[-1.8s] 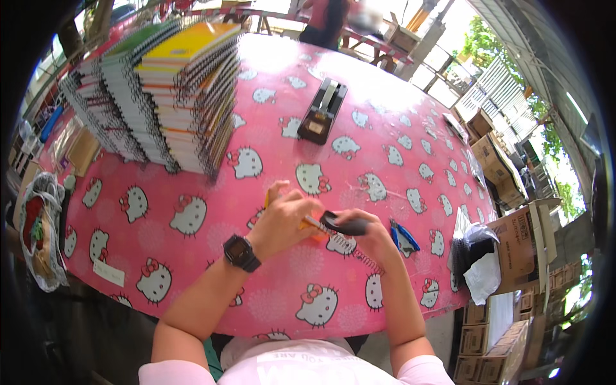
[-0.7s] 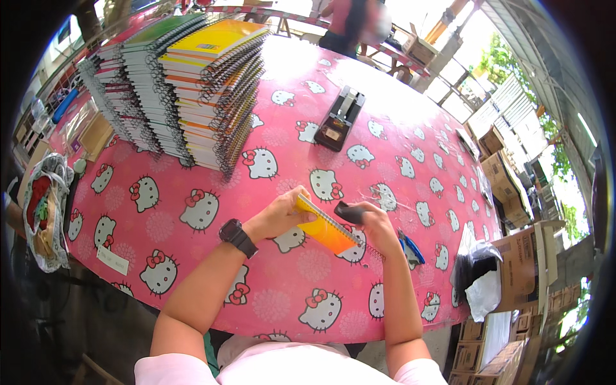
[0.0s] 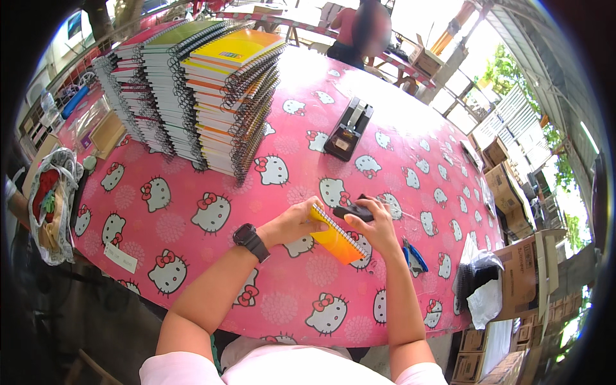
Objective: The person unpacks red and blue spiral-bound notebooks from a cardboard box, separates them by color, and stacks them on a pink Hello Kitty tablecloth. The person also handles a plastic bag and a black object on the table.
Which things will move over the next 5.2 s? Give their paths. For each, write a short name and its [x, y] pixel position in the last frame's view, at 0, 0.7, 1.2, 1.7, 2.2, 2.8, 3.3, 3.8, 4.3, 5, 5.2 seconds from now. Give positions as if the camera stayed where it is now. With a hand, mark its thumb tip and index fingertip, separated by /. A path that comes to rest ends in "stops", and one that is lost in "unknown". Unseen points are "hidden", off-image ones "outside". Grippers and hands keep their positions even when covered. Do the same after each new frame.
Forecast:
yellow spiral notebook: [337, 237] [337, 242] [344, 244] [336, 249] [329, 135] [255, 44] [241, 40] [236, 42] stops
left hand: [325, 226]/[322, 215] [339, 221]/[335, 215] [340, 227]/[338, 220] [338, 221]/[333, 216] [288, 133]/[270, 89] [249, 34]/[241, 44] [238, 50]/[239, 53] [236, 62]/[235, 52] [225, 66]/[220, 52] [331, 260]/[342, 245] [323, 251]/[330, 239]
right hand: [346, 218]/[356, 204] [337, 221]/[348, 215] [345, 228]/[352, 223] [344, 222]/[347, 218] [383, 104]/[377, 106] [283, 21]/[274, 33] [288, 24]/[271, 39] [289, 35]/[273, 49] [285, 38]/[274, 47] [447, 274]/[446, 272] [448, 299]/[449, 298]

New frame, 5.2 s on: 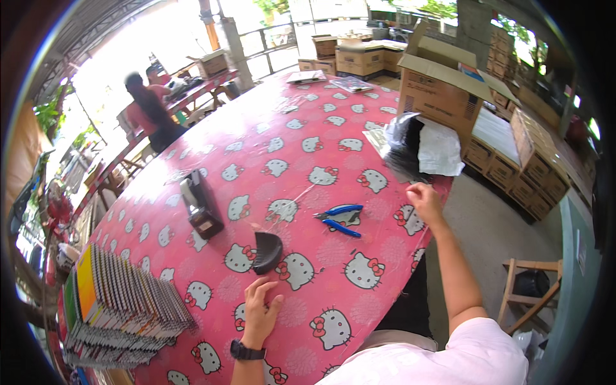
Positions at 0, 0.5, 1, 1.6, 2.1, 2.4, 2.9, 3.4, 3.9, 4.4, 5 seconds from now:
large open cardboard box: [443, 91] [443, 91] [443, 91] [443, 91] [443, 91] [443, 91] [443, 91] [437, 77] [429, 71] [436, 84] [443, 82]
left hand: [281, 298]/[274, 286] [276, 294]/[276, 291] [265, 345]/[251, 339] [248, 365]/[234, 364] [234, 370]/[220, 373] [245, 348]/[228, 363] [421, 77]/[414, 63] [462, 81]/[449, 92] [470, 76]/[453, 82] [468, 79]/[452, 88] [463, 74]/[453, 85]
right hand: [408, 192]/[408, 191] [389, 208]/[390, 205] [389, 215]/[389, 210] [376, 238]/[370, 220] [440, 204]/[422, 201] [513, 95]/[502, 89] [482, 103]/[484, 81] [480, 93]/[469, 83] [468, 76]/[463, 67] [471, 73]/[466, 71] [471, 74]/[468, 66]

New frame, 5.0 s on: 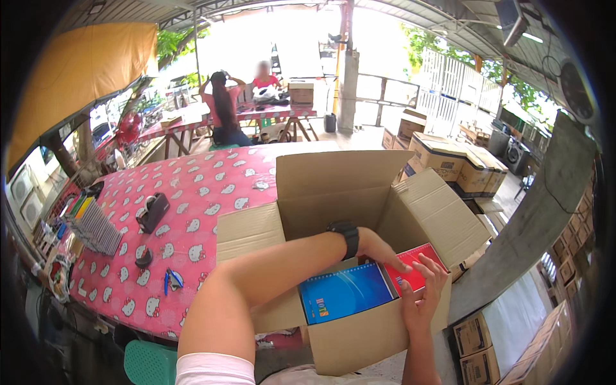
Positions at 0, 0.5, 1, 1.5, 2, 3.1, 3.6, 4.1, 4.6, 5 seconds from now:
bundle of red notebooks: [416, 269] [409, 268] [413, 264] [413, 267] [391, 251] [386, 226] [361, 184] [227, 191] [149, 212] [156, 254]
large open cardboard box: [346, 260] [344, 259] [348, 250] [347, 245] [349, 246] [358, 252] [351, 258] stops
left hand: [410, 265]/[397, 268] [413, 257]/[407, 272] [418, 259]/[404, 273] [417, 257]/[407, 273] [390, 241]/[390, 252] [373, 202]/[383, 213] [315, 171]/[343, 171] [191, 192]/[231, 186] [132, 226]/[150, 211] [149, 266]/[148, 244]
right hand: [403, 279]/[416, 262] [398, 281]/[405, 269] [400, 283]/[404, 275] [410, 289]/[411, 291] [406, 291]/[407, 288] [440, 290]/[442, 286] [416, 228]/[404, 216] [245, 189]/[266, 169] [157, 202]/[170, 196] [173, 220]/[173, 204]

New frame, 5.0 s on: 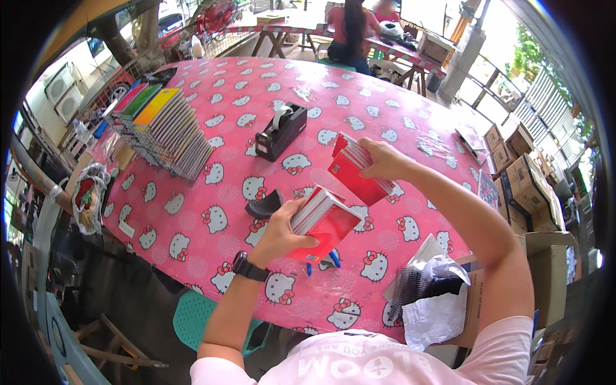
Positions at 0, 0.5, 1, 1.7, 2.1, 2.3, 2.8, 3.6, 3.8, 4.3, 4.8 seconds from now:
bundle of red notebooks: [327, 221] [327, 195] [316, 188] [316, 197] [293, 174] [266, 152] [260, 166] [256, 169] stops
left hand: [316, 243]/[306, 199] [314, 216]/[310, 187] [302, 193]/[313, 184] [294, 205]/[306, 193] [289, 176]/[280, 156] [259, 164]/[259, 135] [252, 191]/[251, 155] [254, 216]/[230, 203] [256, 243]/[238, 231] [254, 239]/[243, 233] [252, 238]/[241, 231]
right hand: [362, 173]/[360, 145] [350, 176]/[353, 157] [333, 175]/[333, 169] [333, 195]/[343, 178] [340, 188]/[352, 168] [335, 184]/[342, 164] [262, 161]/[268, 135] [307, 239]/[319, 213] [310, 262]/[318, 235] [313, 250]/[316, 232] [311, 249]/[315, 231]

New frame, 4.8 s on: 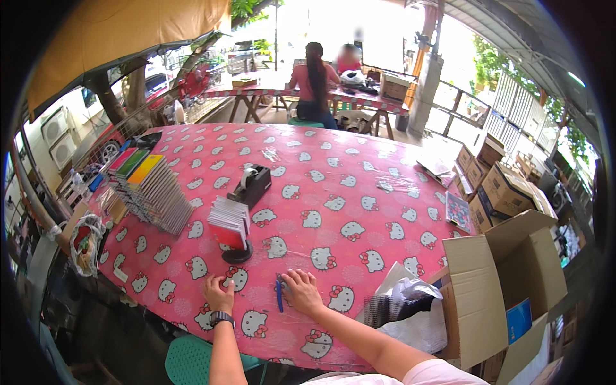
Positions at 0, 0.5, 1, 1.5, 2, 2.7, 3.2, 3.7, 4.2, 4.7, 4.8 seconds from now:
bundle of red notebooks: hidden hidden hidden hidden hidden [532, 312] [517, 317] [522, 316] [519, 315] [577, 245] [576, 239]
large open cardboard box: [496, 289] [496, 289] [496, 289] [496, 289] [496, 289] [494, 295] [488, 283] [489, 284] [484, 284] [485, 289] [486, 289]
left hand: [231, 284]/[222, 279] [230, 285]/[220, 280] [234, 286]/[226, 282] [236, 287]/[226, 280] [286, 259]/[281, 243] [515, 284]/[502, 271] [499, 326]/[488, 330] [507, 328]/[499, 330] [506, 320]/[501, 326] [550, 234]/[543, 226] [529, 216]/[527, 208]
right hand: [284, 291]/[285, 274] [283, 291]/[284, 275] [289, 294]/[288, 278] [296, 293]/[303, 274] outside/[481, 353] [496, 362]/[506, 340] [492, 359]/[491, 352] [487, 361]/[489, 354] [483, 365]/[487, 353] [503, 355]/[502, 348] [516, 353]/[513, 342]

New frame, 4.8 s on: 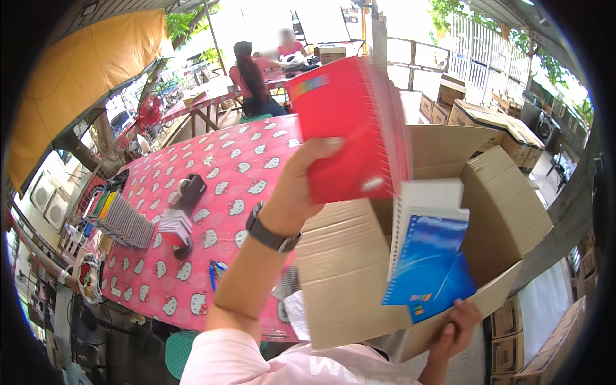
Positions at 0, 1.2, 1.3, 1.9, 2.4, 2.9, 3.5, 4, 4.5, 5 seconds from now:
bundle of red notebooks: [348, 130] [276, 221] [276, 220] [276, 221] [245, 235] [197, 270] [175, 276] [181, 275] [182, 275] [150, 259]
white punched notebook pad: [428, 195] [297, 306] [297, 298] [424, 219] [425, 280] stops
left hand: [331, 136]/[354, 126] [267, 234]/[294, 222] [267, 234]/[293, 222] [251, 236]/[270, 222] [222, 252]/[243, 243] [199, 283]/[219, 277] [177, 288]/[190, 281] [188, 282]/[200, 275] [191, 282]/[197, 275] [169, 269]/[161, 250]
right hand: [453, 330]/[453, 312] [318, 307]/[316, 282] [319, 305]/[314, 288] [437, 207]/[436, 199] [447, 273]/[478, 247] [226, 277]/[249, 259] [211, 268]/[216, 264] [198, 273]/[208, 266] [203, 275]/[206, 271] [197, 266]/[189, 258]

